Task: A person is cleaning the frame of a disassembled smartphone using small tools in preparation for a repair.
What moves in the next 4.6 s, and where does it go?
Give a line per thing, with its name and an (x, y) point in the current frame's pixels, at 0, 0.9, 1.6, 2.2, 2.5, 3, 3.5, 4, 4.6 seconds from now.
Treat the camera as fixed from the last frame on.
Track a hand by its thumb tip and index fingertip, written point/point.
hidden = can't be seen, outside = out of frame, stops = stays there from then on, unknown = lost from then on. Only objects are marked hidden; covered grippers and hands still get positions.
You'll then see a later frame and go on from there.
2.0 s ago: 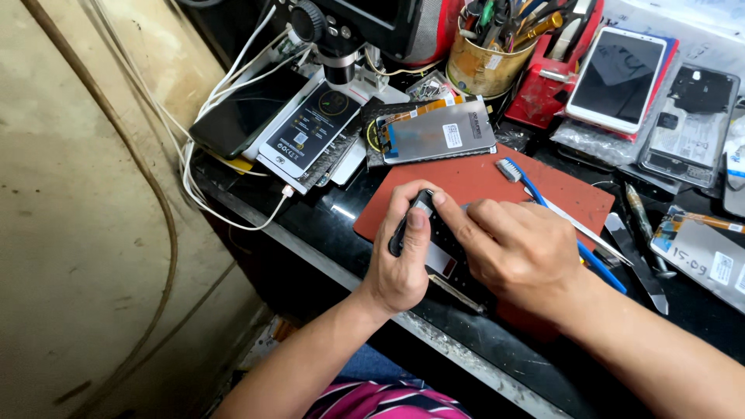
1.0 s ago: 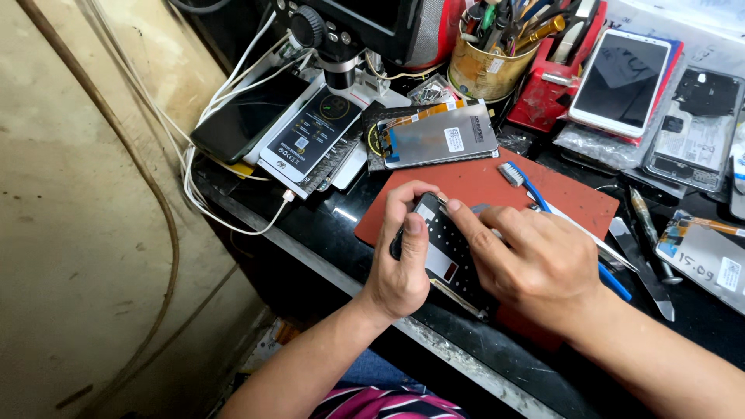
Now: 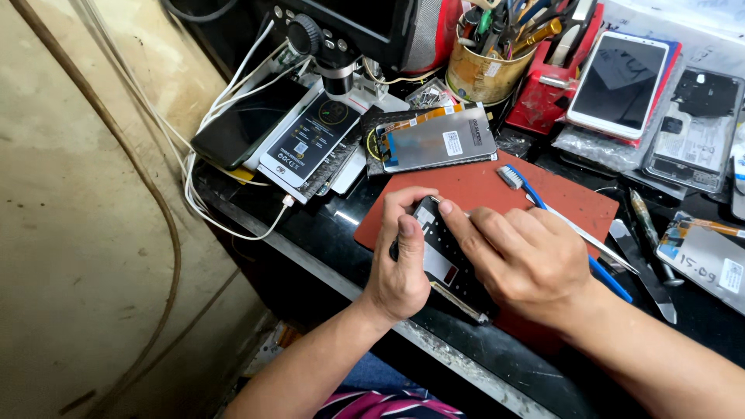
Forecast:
black smartphone frame: (443, 261) (437, 299) (399, 286) (371, 288) (395, 257) (437, 230) (414, 223) stops
small metal tweezers: (438, 200) (455, 230) (440, 226) (426, 222) (442, 179) (453, 198) (420, 183) (433, 195) (411, 174)
left hand: (405, 225)/(433, 195) (382, 219)/(448, 223) (321, 226)/(401, 210) (316, 205)/(415, 215) (346, 162)/(439, 185) (390, 184)/(419, 174) (375, 190)/(411, 178) stops
right hand: (462, 235)/(444, 204) (486, 255)/(465, 232) (518, 281)/(518, 234) (461, 242)/(437, 214) (483, 207)/(453, 177) (479, 234)/(465, 199) (447, 212)/(426, 186) (447, 217)/(418, 186) (440, 204)/(418, 179)

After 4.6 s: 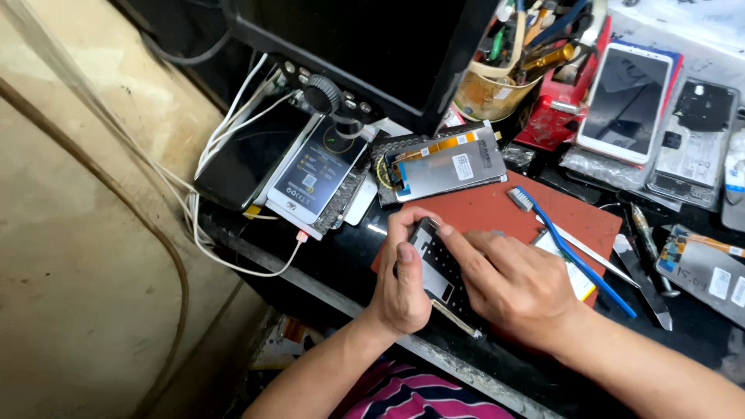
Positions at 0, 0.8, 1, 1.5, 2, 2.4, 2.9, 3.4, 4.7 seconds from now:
black smartphone frame: (442, 277) (449, 281) (448, 279) (447, 289) (450, 289) (449, 288) (464, 314) (469, 292) (474, 299)
small metal tweezers: (435, 225) (439, 228) (446, 225) (447, 230) (442, 228) (444, 228) (487, 246) (467, 231) (469, 231)
left hand: (404, 250)/(434, 221) (399, 249)/(436, 220) (391, 245)/(432, 219) (390, 242)/(432, 221) (389, 245)/(435, 223) (391, 242)/(437, 220) (396, 252)/(454, 229) (419, 251)/(456, 220) (420, 250)/(461, 223)
right hand: (467, 255)/(443, 230) (473, 257)/(451, 237) (470, 247)/(456, 235) (471, 253)/(460, 231) (467, 250)/(452, 229) (469, 247)/(456, 228) (504, 269)/(504, 249) (491, 255)/(481, 236) (497, 254)/(482, 236)

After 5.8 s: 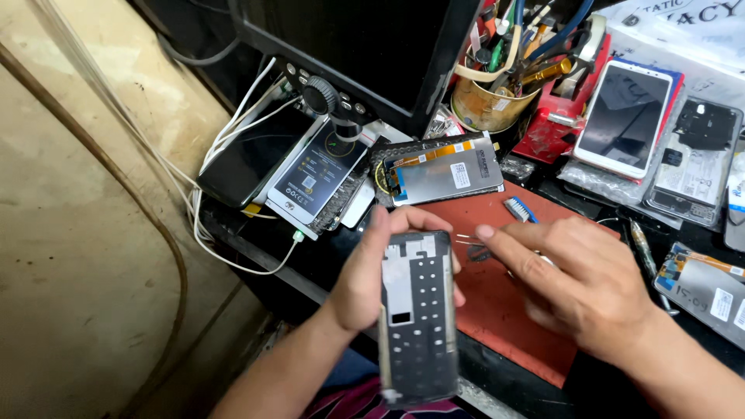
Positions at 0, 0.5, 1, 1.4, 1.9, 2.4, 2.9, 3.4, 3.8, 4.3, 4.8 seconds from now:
black smartphone frame: (418, 317) (404, 322) (407, 323) (409, 326) (449, 271) (448, 259) (444, 262) (449, 267) stops
small metal tweezers: (470, 239) (472, 248) (476, 252) (481, 257) (480, 223) (450, 214) (438, 219) (447, 216) (443, 216) (439, 218) (432, 225)
left hand: (378, 210)/(444, 235) (382, 197)/(457, 250) (391, 197)/(460, 254) (400, 199)/(463, 255) (398, 222)/(435, 193) (417, 247)/(443, 205) (412, 241)/(441, 208) (405, 237)/(441, 207) (404, 234)/(445, 205) (402, 233)/(442, 206) (402, 237)/(437, 208)
right hand: (525, 255)/(485, 232) (505, 260)/(483, 240) (508, 261)/(489, 244) (504, 267)/(492, 256) (489, 251)/(490, 227) (464, 242)/(459, 216) (461, 248)/(448, 223) (467, 240)/(459, 217) (463, 239)/(453, 219) (459, 242)/(450, 220) (467, 255)/(441, 232)

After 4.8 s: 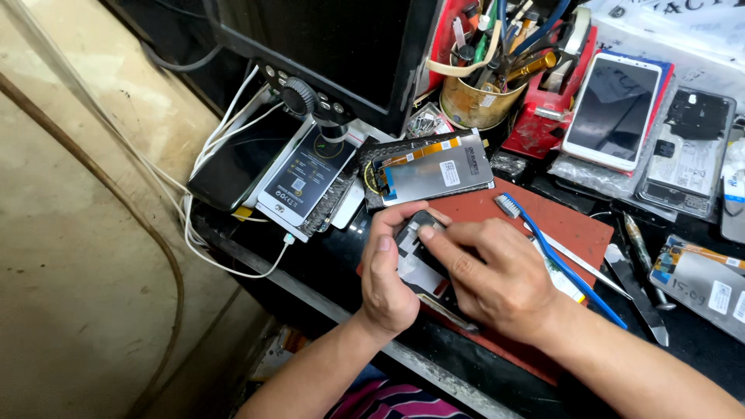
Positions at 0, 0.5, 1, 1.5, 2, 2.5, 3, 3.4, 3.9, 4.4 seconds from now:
black smartphone frame: (434, 272) (434, 273) (431, 271) (429, 272) (429, 274) (435, 280) (385, 307) (389, 311) (383, 310) (378, 309)
small metal tweezers: (417, 227) (425, 224) (425, 219) (424, 221) (424, 221) (431, 226) (445, 235) (445, 241) (449, 245) (466, 226)
left hand: (387, 240)/(423, 210) (386, 242)/(425, 208) (390, 242)/(426, 211) (386, 244)/(421, 211) (387, 244)/(423, 211) (383, 245)/(423, 214) (383, 212)/(432, 231) (394, 215)/(440, 237) (406, 223)/(442, 247) (395, 212)/(439, 246)
right hand: (452, 256)/(426, 233) (455, 249)/(433, 233) (457, 242)/(430, 225) (453, 241)/(431, 227) (446, 237)/(436, 222) (450, 240)/(436, 231) (481, 252)/(455, 229) (484, 254)/(455, 234) (502, 253)/(465, 240) (483, 239)/(470, 224)

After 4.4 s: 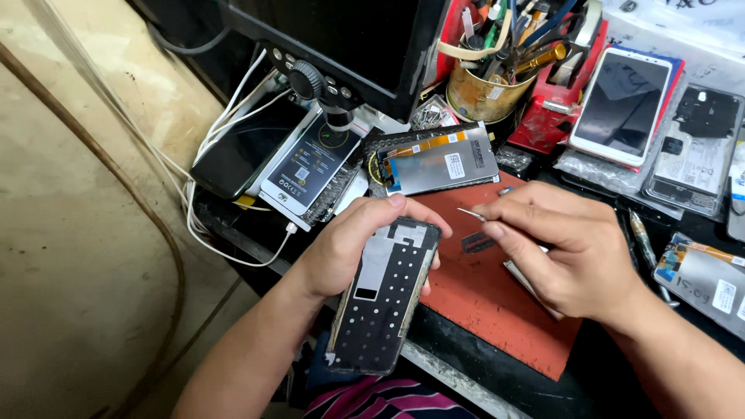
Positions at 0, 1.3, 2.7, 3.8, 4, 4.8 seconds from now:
black smartphone frame: (383, 296) (421, 376) (439, 330) stops
small metal tweezers: (474, 214) hidden (490, 287) (477, 279) stops
left hand: (402, 198)/(446, 234) (391, 239)/(486, 296) (447, 301)/(457, 257) (446, 304)/(454, 261) (445, 303)/(454, 259) (446, 302)/(452, 254)
right hand: (491, 227)/(478, 212) (512, 255)/(508, 227) (513, 316)/(498, 293) (514, 312)/(484, 286) (524, 319)/(491, 289) (521, 319)/(487, 289)

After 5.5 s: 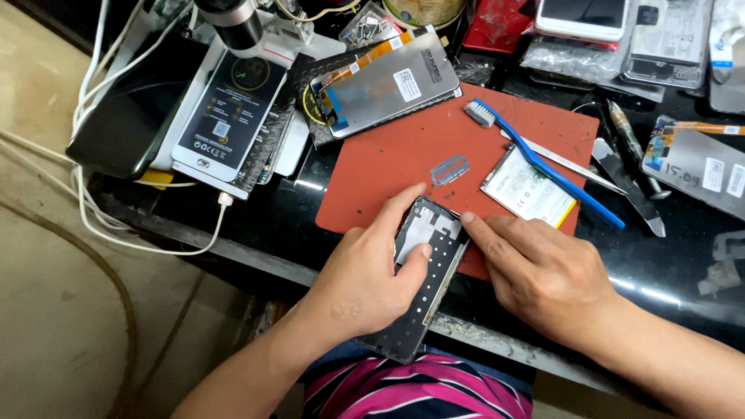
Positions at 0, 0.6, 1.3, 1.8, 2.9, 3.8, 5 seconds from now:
black smartphone frame: (419, 279) (419, 279) (418, 279) (417, 282) (420, 280) (417, 282) (409, 258)
small metal tweezers: (458, 215) (454, 212) (441, 206) (435, 204) (453, 215) (435, 207) (613, 108)
blue toothbrush: (537, 163) (537, 163) (537, 163) (537, 163) (537, 163) (537, 163) (558, 147)
left hand: (422, 249)/(427, 189) (423, 247)/(429, 193) (424, 247)/(426, 194) (421, 250)/(424, 195) (423, 250)/(426, 195) (423, 251)/(424, 196) (408, 227)/(395, 173)
right hand: (497, 241)/(466, 218) (494, 239)/(462, 215) (470, 242)/(451, 210) (480, 234)/(446, 210) (506, 242)/(462, 219) (465, 244)/(443, 207) (551, 178)/(561, 132)

